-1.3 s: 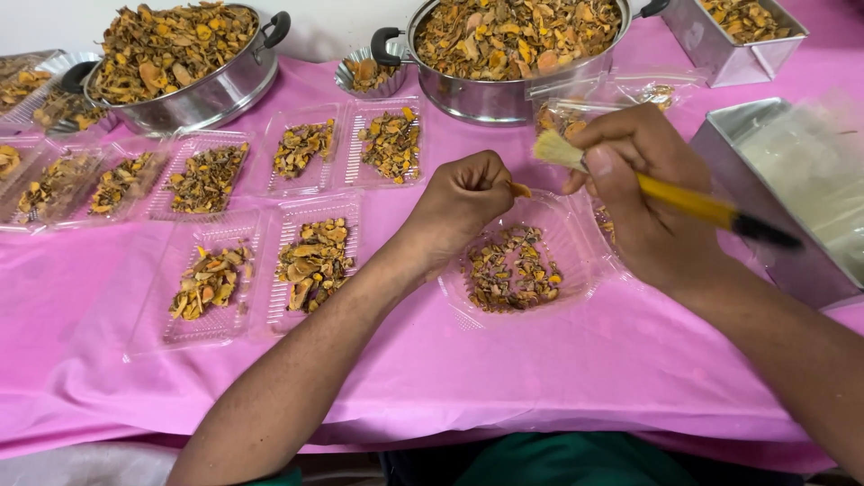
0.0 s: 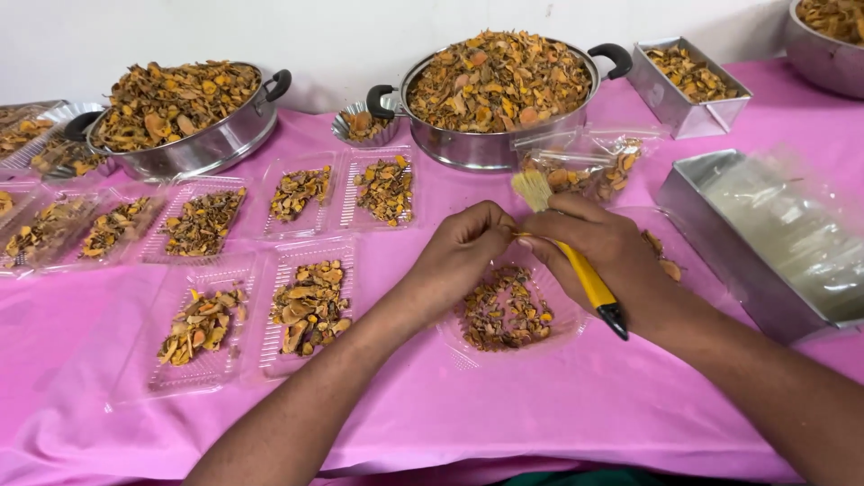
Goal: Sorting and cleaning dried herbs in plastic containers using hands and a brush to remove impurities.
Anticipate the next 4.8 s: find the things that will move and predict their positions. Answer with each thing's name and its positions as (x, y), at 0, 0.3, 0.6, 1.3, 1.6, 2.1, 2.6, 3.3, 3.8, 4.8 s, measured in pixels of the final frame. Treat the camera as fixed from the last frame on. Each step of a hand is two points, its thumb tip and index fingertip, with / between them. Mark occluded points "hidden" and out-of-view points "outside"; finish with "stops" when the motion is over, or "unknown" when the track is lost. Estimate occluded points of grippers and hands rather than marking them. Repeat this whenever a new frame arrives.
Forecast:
yellow-handled brush: (576, 261) (600, 232) (638, 216) (610, 233) (646, 203) (567, 275) (575, 291) (569, 252) (578, 239) (642, 224)
orange dried herb slice: (517, 232) (518, 216) (510, 210) (547, 226) hidden hidden hidden hidden hidden hidden
left hand: (508, 232)/(516, 243) (503, 223)/(511, 236) (501, 214)/(497, 235) (518, 248)/(521, 262) (501, 283)/(495, 298) (495, 313)/(496, 308) (478, 299)/(486, 279) (452, 310)/(448, 318) (502, 270)/(503, 279) (494, 230)/(490, 245)
right hand: (530, 241)/(520, 234) (552, 203)/(536, 182) (574, 192)/(570, 197) (551, 220)/(554, 220) (600, 192)/(596, 198) (519, 282)/(506, 247) (540, 317)/(531, 322) (532, 260)/(523, 249) (538, 237)/(523, 239) (587, 205)/(577, 203)

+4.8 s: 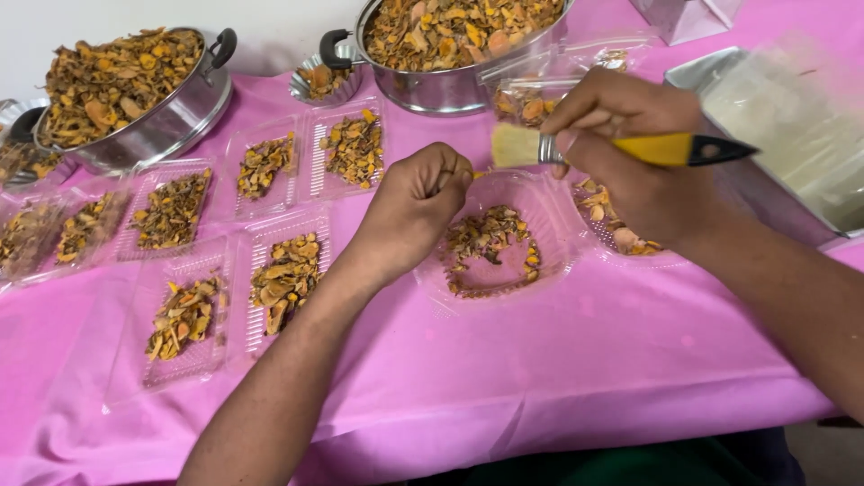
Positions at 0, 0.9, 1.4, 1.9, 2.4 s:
yellow-handled brush: (625, 149) (551, 175) (601, 173) (562, 175) (643, 106)
left hand: (464, 178)/(459, 196) (470, 165)/(464, 198) (455, 152)/(454, 176) (482, 171)/(486, 186) (467, 214)/(456, 229)
right hand: (561, 134)/(549, 134) (491, 187)/(487, 174) (536, 176)/(527, 159) (500, 178)/(501, 184) (594, 92)/(594, 115)

